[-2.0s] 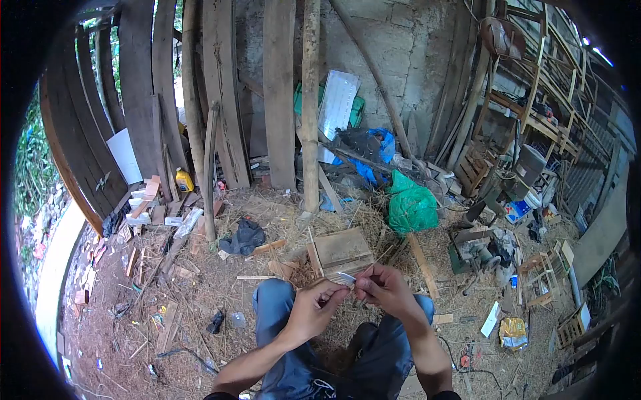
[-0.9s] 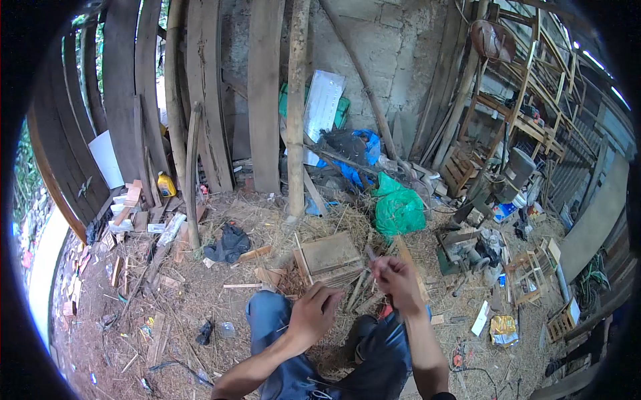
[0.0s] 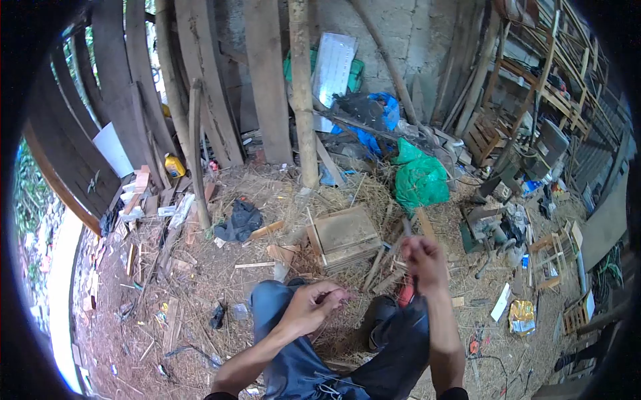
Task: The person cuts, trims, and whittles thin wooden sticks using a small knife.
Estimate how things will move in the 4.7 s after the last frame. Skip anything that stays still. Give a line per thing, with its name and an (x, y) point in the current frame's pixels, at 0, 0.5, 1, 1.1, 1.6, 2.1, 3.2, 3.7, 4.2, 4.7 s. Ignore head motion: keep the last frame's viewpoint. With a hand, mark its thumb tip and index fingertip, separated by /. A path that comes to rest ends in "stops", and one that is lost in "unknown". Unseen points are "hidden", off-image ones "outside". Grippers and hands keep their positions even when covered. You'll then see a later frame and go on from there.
small knife with dark handle: (410, 236) (287, 219) (278, 245) (281, 253) (283, 239) (340, 213) (398, 197) (413, 216) (384, 257) (401, 248)
very thin wooden sliver: (276, 219) (255, 199) (270, 234) (271, 242) hidden hidden hidden hidden hidden hidden
flat pale wooden stick: (317, 237) (317, 237) (317, 237) (317, 237) (317, 237) (317, 236) (359, 212) (373, 247) (354, 296) (357, 284)
left hand: (341, 295)/(346, 294) (258, 208)/(261, 206) (273, 245)/(274, 243) (275, 252)/(276, 251) (268, 250)/(269, 249) (311, 216)/(306, 218) (339, 179)/(346, 178) (386, 219)/(386, 225) (369, 271)/(367, 266) (382, 267)/(379, 268)
right hand: (409, 242)/(401, 246) (278, 225)/(286, 228) (272, 249)/(273, 251) (275, 258)/(279, 259) (279, 242)/(280, 246) (337, 214)/(341, 217) (395, 207)/(390, 210) (402, 225)/(400, 229) (374, 266)/(377, 267) (394, 253)/(394, 259)

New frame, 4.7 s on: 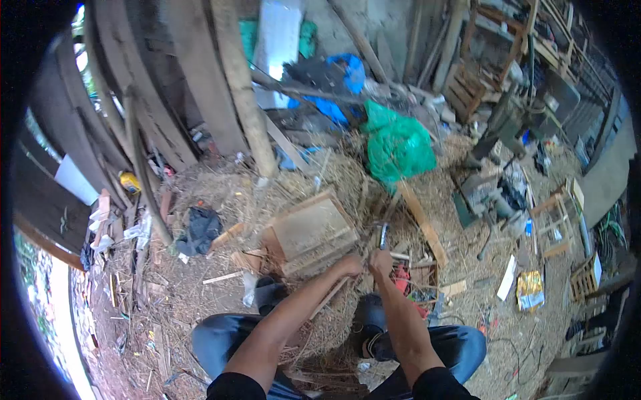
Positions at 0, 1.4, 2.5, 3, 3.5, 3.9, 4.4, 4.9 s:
small knife with dark handle: (383, 241) (304, 197) (337, 174) (320, 214) (315, 222) (430, 194) (315, 227) (422, 182)
flat pale wooden stick: (335, 291) (267, 204) (297, 171) (306, 171) (321, 180) (314, 185) (334, 182) (330, 193)
left hand: (361, 269)/(359, 268) (241, 184)/(251, 182) (280, 227)/(292, 217) (288, 227)/(300, 222) (307, 242)/(317, 234) (293, 250)/(309, 240) (309, 247)/(319, 243) (307, 262)/(314, 256)
right hand: (374, 249)/(376, 255) (279, 240)/(287, 232) (329, 206)/(328, 196) (320, 223)/(330, 216) (339, 213)/(342, 217) (425, 187)/(433, 201) (341, 219)/(343, 220) (420, 197)/(430, 204)

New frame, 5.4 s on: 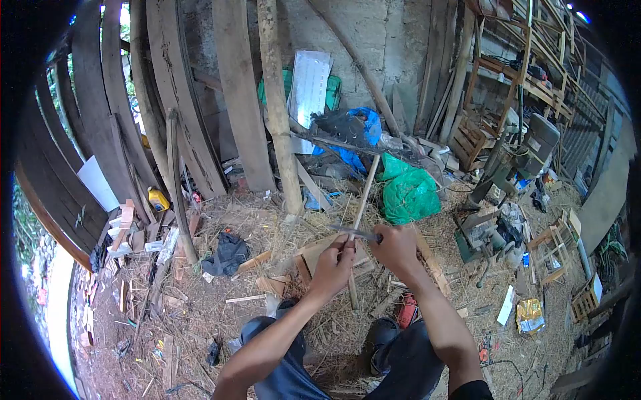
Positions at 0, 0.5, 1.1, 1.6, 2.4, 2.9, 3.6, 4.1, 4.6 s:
small knife with dark handle: (363, 234) (355, 231) (349, 242) (361, 227) (351, 237) (355, 230) (361, 218) (395, 217) (356, 238)
flat pale wooden stick: (363, 200) (371, 207) (370, 208) (368, 215) (365, 218) (370, 254) (300, 222) (358, 250) (373, 217)
left hand: (353, 246)/(355, 245) (358, 245)/(358, 240) (358, 250)/(364, 250) (358, 247)/(362, 245) (351, 249)/(353, 247) (344, 278)/(344, 278) (330, 238)/(334, 235) (336, 254)/(334, 246) (360, 247)/(363, 252)
right hand: (373, 237)/(374, 232) (383, 226)/(385, 227) (370, 241)/(372, 241) (387, 228)/(391, 229) (375, 234)/(377, 238) (425, 230)/(434, 228) (350, 247)/(352, 246) (390, 244)/(390, 239) (374, 243)/(372, 239)

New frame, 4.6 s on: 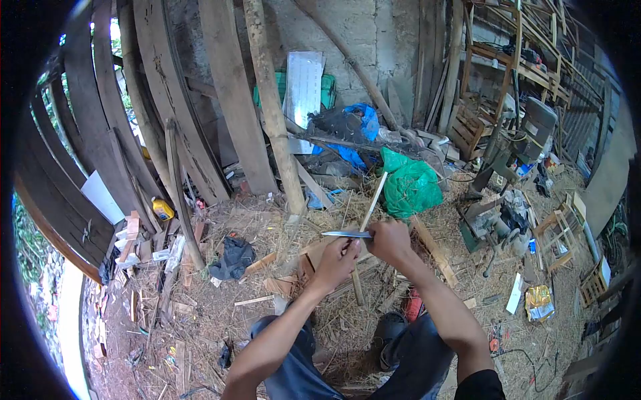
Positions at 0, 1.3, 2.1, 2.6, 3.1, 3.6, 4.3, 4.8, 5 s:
small knife with dark handle: (355, 234) (407, 188) (382, 219) (333, 220) (327, 227) (331, 222) (325, 225) stops
flat pale wooden stick: (369, 212) (370, 219) (331, 230) (319, 231) (317, 234) (317, 230) (315, 233) stops
left hand: (357, 242)/(361, 247) (354, 255)/(362, 252) (309, 227)/(305, 214) (321, 229)/(321, 222) stops
right hand: (373, 238)/(370, 234) (381, 201)/(374, 206) (375, 229)/(375, 235) (338, 234)/(333, 224) (332, 236)/(327, 227) (338, 232)/(331, 224) (330, 235)/(324, 224) (330, 239)/(331, 232) (329, 240)/(330, 234)

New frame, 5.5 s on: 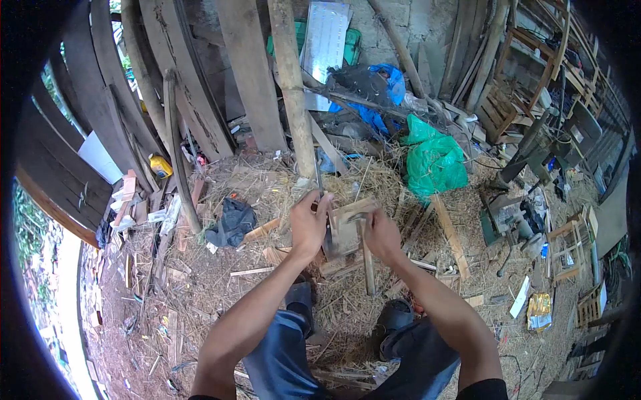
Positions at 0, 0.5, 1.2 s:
small knife with dark handle: (324, 208) (326, 206) (320, 242)
flat pale wooden stick: (332, 222) (343, 226) (343, 192)
hammer with wooden handle: (367, 255) (377, 230) (365, 208)
left hand: (329, 197)/(324, 201) (332, 204)/(330, 206) (335, 207)/(339, 202)
right hand: (363, 226)/(371, 214) (362, 221)/(368, 227) (344, 209)/(354, 209)

